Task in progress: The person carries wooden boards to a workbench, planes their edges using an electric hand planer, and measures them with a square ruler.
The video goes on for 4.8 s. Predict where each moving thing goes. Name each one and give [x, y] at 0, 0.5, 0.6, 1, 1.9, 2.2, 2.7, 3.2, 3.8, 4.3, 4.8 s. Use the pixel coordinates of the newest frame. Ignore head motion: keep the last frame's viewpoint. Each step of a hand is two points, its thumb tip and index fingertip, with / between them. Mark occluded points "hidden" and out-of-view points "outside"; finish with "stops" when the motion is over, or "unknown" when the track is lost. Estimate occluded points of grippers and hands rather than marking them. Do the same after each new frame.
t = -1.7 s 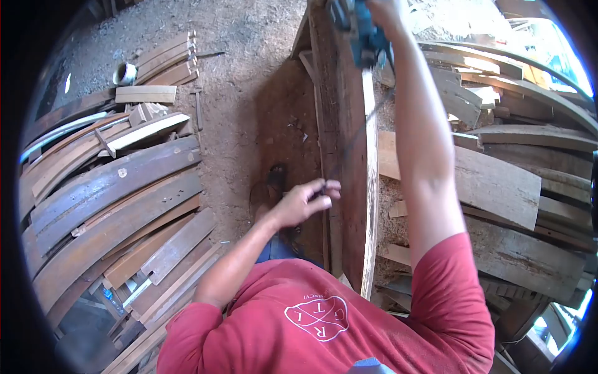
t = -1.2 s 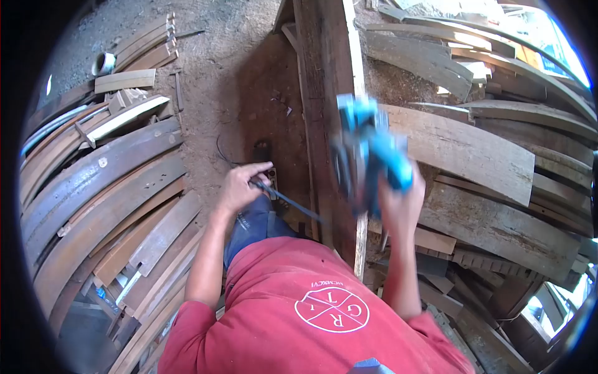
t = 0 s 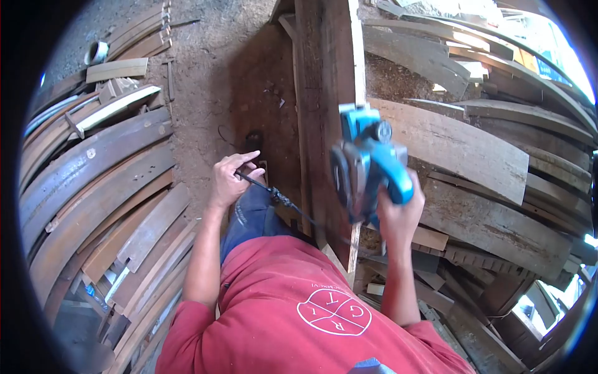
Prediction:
blue electric hand planer: [368, 166] [365, 40] [370, 86] [363, 237] [364, 227] [364, 224] [356, 289] [357, 267] [365, 150] outside outside
left hand: [258, 169]/[257, 150] [220, 140]/[220, 132] [226, 150]/[225, 140] [279, 205]/[275, 187] unknown
right hand: [385, 183]/[392, 168] [384, 12]/[384, 18] [389, 90]/[389, 83] [372, 257]/[383, 243] unknown

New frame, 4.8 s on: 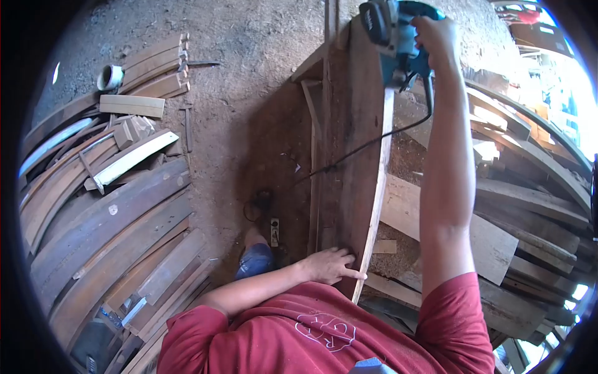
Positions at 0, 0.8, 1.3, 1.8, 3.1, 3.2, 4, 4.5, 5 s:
blue electric hand planer: [397, 37] [420, 242] [356, 328] [348, 312] [339, 311] stops
long dark wooden board: [366, 154] [366, 154] [342, 180] [355, 181] [409, 209] [408, 211] [386, 215] [362, 221] [306, 214]
left hand: [339, 276]/[366, 277] [291, 266]/[305, 253] [331, 328]/[329, 301] [338, 333]/[341, 325] outside outside outside outside/[362, 373] [355, 200]/[341, 182]
right hand: [412, 19]/[416, 28] [432, 264]/[436, 256] [356, 334]/[359, 332] [346, 320]/[351, 319] [338, 321]/[342, 317] [338, 319]/[342, 316] [349, 352]/[364, 339] outside/[367, 371] [323, 370]/[333, 369]

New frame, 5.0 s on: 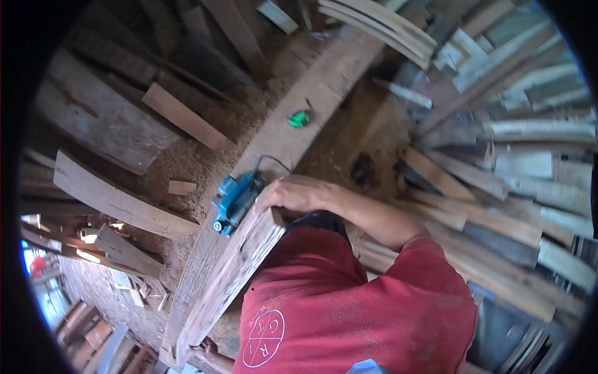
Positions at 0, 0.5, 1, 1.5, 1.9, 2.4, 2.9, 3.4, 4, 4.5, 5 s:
long dark wooden board: [229, 279] [247, 294] [145, 345] [134, 319] [181, 310] [191, 310] [190, 308] [191, 313] [204, 297] stops
left hand: [188, 348]/[193, 339] [192, 340]/[198, 338] outside [151, 368]/[140, 366] [187, 318]/[183, 312] [284, 305]/[277, 314] [349, 248]/[352, 247] [335, 281]/[337, 280] [276, 342]/[277, 339] [272, 349]/[274, 350] [270, 355]/[271, 354]
right hand: [276, 213]/[256, 214] [315, 262]/[301, 258] [247, 265]/[228, 264] unknown

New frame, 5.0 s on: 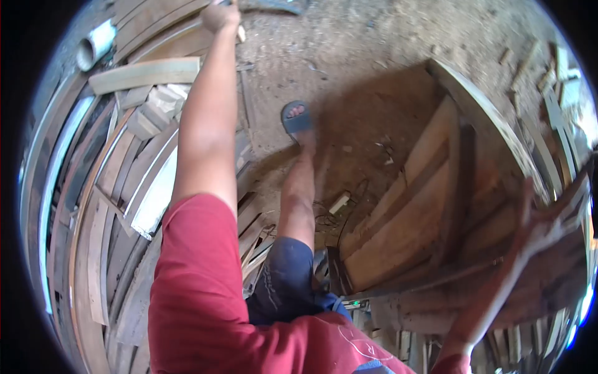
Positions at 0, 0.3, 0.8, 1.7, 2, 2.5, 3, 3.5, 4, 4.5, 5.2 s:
blue electric hand planer: [374, 308] [374, 308] [374, 308] [374, 308] [374, 308] [374, 308] [374, 308] [374, 308] [374, 308] [373, 308] [368, 337]
metal square ruler: [262, 6] outside [541, 291] [450, 308] [459, 301] [423, 313] [402, 310] [402, 313] [342, 326] [391, 309] [385, 319]
left hand: outside [268, 33]/[257, 24] [517, 331]/[522, 325] [432, 329]/[431, 328] [432, 323]/[431, 322] [398, 330]/[394, 328] [384, 323]/[383, 322] [378, 325]/[376, 324] [329, 330]/[325, 327] [370, 320]/[372, 320] [365, 329]/[363, 326]
right hand: [537, 172]/[582, 177] [535, 192]/[577, 183] [456, 353]/[467, 352] [412, 333]/[424, 328] [409, 327]/[415, 325] [387, 330]/[400, 329] [375, 324]/[381, 323] [371, 321]/[378, 320] [369, 325]/[380, 322] [369, 313]/[376, 309] [366, 341]/[372, 338]

